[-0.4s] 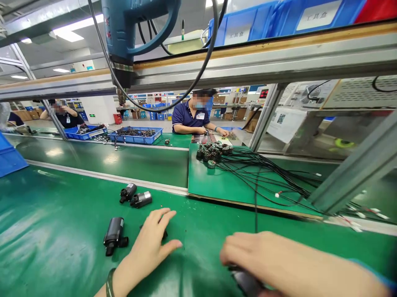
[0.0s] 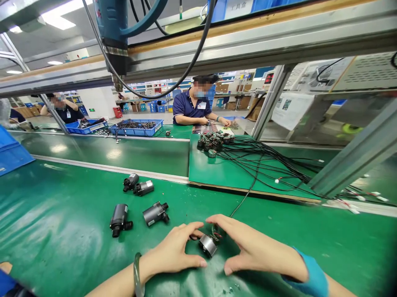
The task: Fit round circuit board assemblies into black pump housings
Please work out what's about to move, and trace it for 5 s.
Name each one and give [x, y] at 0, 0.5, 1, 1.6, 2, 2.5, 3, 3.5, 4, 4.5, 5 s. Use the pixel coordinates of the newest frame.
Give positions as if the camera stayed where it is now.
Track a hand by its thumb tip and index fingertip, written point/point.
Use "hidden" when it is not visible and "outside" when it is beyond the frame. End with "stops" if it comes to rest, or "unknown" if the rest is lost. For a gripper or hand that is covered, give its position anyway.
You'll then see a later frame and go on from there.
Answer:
black pump housing: [154, 214] [154, 214] [154, 214] [154, 214] [154, 214] [154, 214] [154, 214] [179, 215] [203, 237] [207, 244] [206, 246]
round circuit board assembly with cable: [209, 243] [210, 244] [210, 245] [209, 245] [209, 244] [209, 247] [209, 245] [214, 239] [220, 234] [214, 244] [214, 249]
left hand: [209, 273]/[205, 225] [206, 258]/[210, 228] [217, 264]/[211, 240] [212, 263]/[202, 241] [207, 244]/[211, 230] [211, 262]/[208, 242] [182, 241]/[183, 208] [178, 223]/[178, 209] [225, 263]/[208, 225] [217, 274]/[209, 222] [228, 287]/[207, 244]
right hand: [222, 272]/[206, 222] [219, 250]/[215, 231] [211, 254]/[203, 241] [215, 246]/[199, 233] [216, 245]/[211, 241] [214, 256]/[209, 245] [201, 252]/[201, 233] [217, 243]/[218, 236] [219, 236]/[216, 222] [221, 255]/[221, 241] [220, 262]/[214, 240]

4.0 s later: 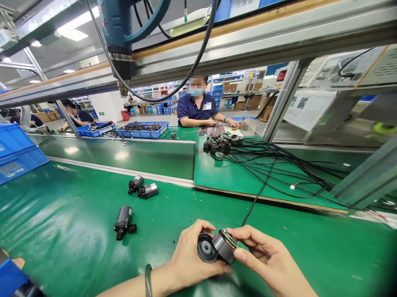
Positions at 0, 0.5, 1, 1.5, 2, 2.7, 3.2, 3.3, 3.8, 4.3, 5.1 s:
black pump housing: [207, 247] [209, 257] [209, 260] [212, 265] [216, 268] [214, 267] [217, 263] [218, 265] [225, 271] [233, 275] [230, 276]
round circuit board assembly with cable: [226, 244] [219, 255] [219, 260] [221, 266] [224, 268] [223, 269] [218, 263] [219, 265] [224, 273] [231, 279] [229, 280]
left hand: [232, 277]/[213, 232] [223, 288]/[215, 229] outside/[213, 253] outside/[216, 255] outside/[219, 256] outside/[219, 258] outside/[216, 252] outside/[217, 248] outside/[223, 271] outside/[232, 285] outside/[236, 292]
right hand: [225, 246]/[223, 230] [227, 268]/[227, 253] [226, 275]/[219, 251] [231, 279]/[224, 255] [234, 283]/[226, 257] [228, 284]/[228, 260] [233, 267]/[224, 258] [232, 261]/[225, 263] [226, 261]/[225, 261] [227, 264]/[226, 265] [227, 266]/[213, 254]

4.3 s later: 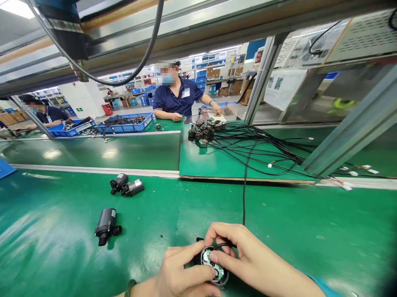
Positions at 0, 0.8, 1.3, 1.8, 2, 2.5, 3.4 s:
black pump housing: [212, 266] [209, 268] [210, 271] [207, 268] [210, 266] [209, 271] [205, 272]
round circuit board assembly with cable: [213, 265] [212, 267] [212, 271] [210, 269] [209, 264] [212, 271] [210, 273]
left hand: outside/[214, 272] outside/[218, 276] [212, 277]/[206, 256] unknown
right hand: [210, 251]/[210, 251] [209, 254]/[197, 243] [208, 260]/[189, 260] [209, 257]/[196, 267] [206, 250]/[196, 259] [215, 255]/[198, 244] [194, 256]/[186, 239]

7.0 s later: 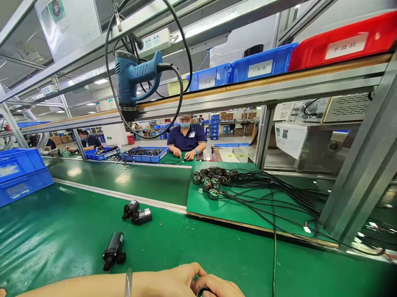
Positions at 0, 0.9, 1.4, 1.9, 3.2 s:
black pump housing: [205, 292] hidden hidden outside outside

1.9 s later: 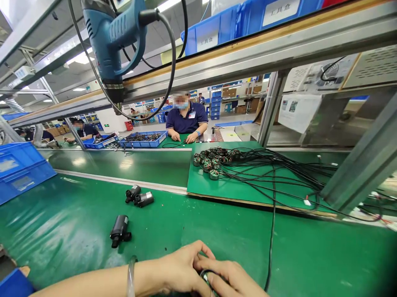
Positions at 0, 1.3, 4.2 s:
black pump housing: [208, 280] [203, 269] hidden
round circuit board assembly with cable: [210, 280] [201, 276] hidden
left hand: outside/[211, 265] [209, 283]/[205, 243] [155, 230]/[161, 212]

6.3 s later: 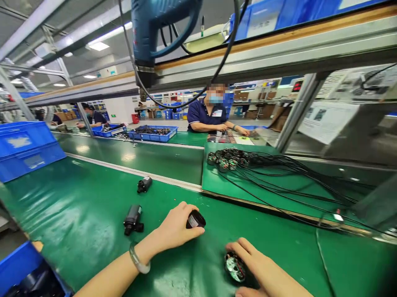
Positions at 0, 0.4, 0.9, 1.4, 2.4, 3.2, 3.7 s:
black pump housing: [195, 220] [203, 235] [188, 221] [188, 221] [205, 238] [215, 249] [225, 272]
round circuit board assembly with cable: [234, 225] [235, 260] [232, 280] [228, 272] [235, 257] [243, 244] [241, 268]
left hand: [202, 231]/[198, 212] [211, 250]/[205, 226] [208, 273]/[224, 228] [221, 293]/[223, 239] [211, 254]/[207, 224] [215, 272]/[215, 225] outside/[235, 243]

